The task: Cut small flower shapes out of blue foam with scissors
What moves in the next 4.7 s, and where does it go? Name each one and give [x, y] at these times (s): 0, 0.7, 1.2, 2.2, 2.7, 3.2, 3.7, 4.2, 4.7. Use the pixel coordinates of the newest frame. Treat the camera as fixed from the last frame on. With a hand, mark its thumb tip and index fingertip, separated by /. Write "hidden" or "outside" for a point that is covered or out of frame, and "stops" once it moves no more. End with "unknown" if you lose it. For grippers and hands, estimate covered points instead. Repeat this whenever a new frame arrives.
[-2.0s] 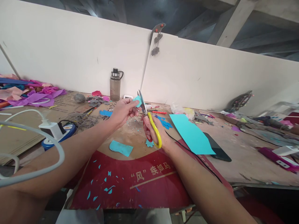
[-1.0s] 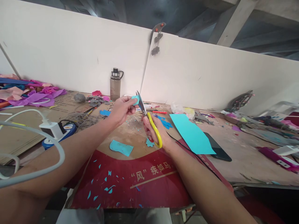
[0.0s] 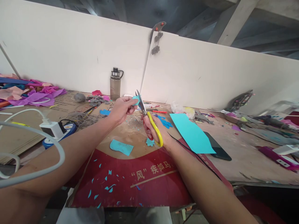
left hand: [142, 100]/[135, 104] [142, 100]/[135, 104] [144, 100]/[137, 104] [141, 100]/[134, 104] [139, 99]/[131, 104] [138, 98]/[129, 104] [137, 97]/[132, 100] [139, 98]/[134, 102] [140, 98]/[136, 102]
right hand: [143, 115]/[144, 122] [142, 115]/[145, 123] [142, 115]/[144, 123] [141, 115]/[144, 123] [139, 115]/[144, 123] [137, 117]/[143, 123] [137, 118]/[143, 124] [138, 116]/[143, 123] [141, 115]/[143, 123]

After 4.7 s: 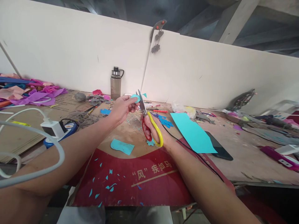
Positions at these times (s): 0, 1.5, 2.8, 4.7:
scissors with yellow and red handles: [146, 114] [147, 115] [158, 111] [168, 106]
small turquoise foam piece: [135, 98] [136, 99] [134, 112] [126, 127]
left hand: [141, 98]/[136, 101] [142, 99]/[135, 101] [137, 115]/[129, 115] [129, 125]/[126, 124]
right hand: [142, 114]/[144, 122] [139, 115]/[143, 122] [158, 102]/[150, 113] [167, 100]/[161, 109]

